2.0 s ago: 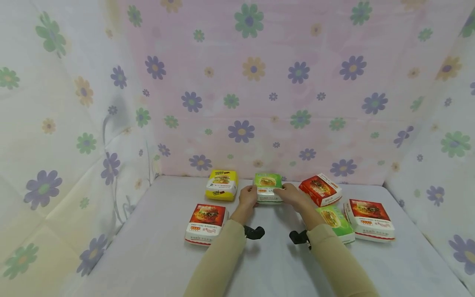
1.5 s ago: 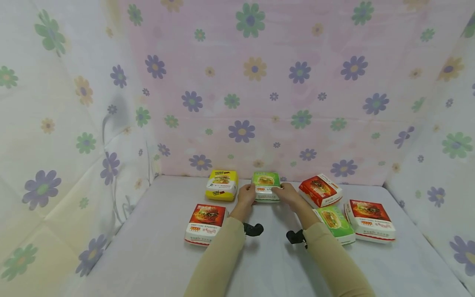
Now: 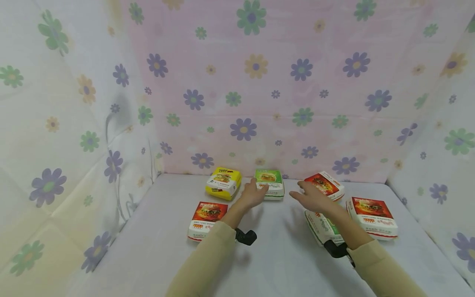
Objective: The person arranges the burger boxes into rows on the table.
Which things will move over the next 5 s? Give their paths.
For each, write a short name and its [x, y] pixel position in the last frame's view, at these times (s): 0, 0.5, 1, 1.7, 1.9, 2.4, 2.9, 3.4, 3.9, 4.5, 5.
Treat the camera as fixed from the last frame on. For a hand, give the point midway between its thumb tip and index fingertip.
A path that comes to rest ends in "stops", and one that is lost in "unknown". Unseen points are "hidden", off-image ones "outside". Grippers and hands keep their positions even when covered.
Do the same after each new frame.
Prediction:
left hand: [256, 182] [264, 189] [265, 194] [268, 197] [273, 199] [292, 205] [305, 208] [308, 212] [308, 223] [305, 216] [307, 215]
right hand: [288, 189] [310, 197] [339, 210] [348, 224] [347, 226] [348, 227] [346, 228] [343, 230] [345, 222] [349, 227] [340, 232]

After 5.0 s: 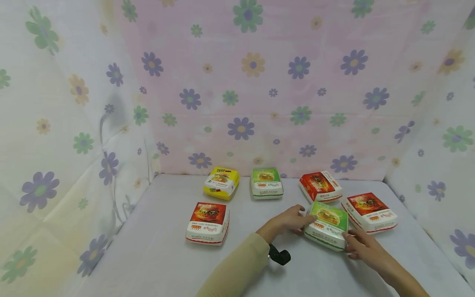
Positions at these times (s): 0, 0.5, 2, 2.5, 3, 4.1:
green and white burger box: [327, 225] [326, 223] [292, 218] [281, 217] [274, 219] [271, 221]
left hand: [305, 214] [307, 219] [275, 214] [262, 214] [255, 215] [253, 217]
right hand: [339, 231] [340, 227] [302, 224] [291, 223] [284, 223] [282, 226]

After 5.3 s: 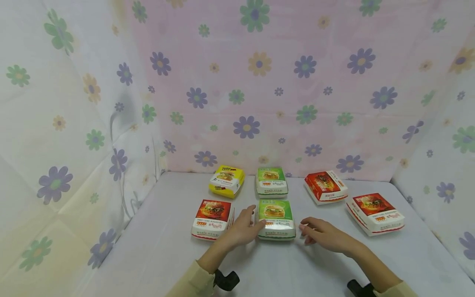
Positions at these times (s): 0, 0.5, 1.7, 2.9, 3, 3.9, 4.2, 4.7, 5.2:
left hand: [256, 213] [257, 208] [298, 196] [311, 192] [310, 193] [312, 195] [310, 194] [304, 189] [304, 189]
right hand: [294, 227] [305, 229] [333, 201] [331, 169] unknown

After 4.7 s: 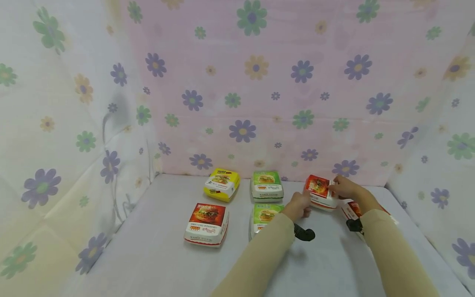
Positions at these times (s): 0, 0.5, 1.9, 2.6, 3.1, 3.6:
left hand: [300, 194] [300, 194] [300, 191] [296, 185] [295, 184] [299, 182]

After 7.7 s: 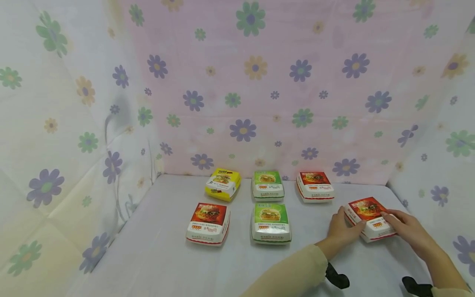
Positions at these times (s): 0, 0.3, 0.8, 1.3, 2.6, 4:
red and white burger box: [371, 219] [371, 219] [365, 215] [356, 213] [334, 223] hidden
left hand: [349, 215] [348, 214] [342, 210] [333, 208] [312, 215] unknown
right hand: [381, 211] [380, 211] [376, 210] [369, 211] [344, 220] unknown

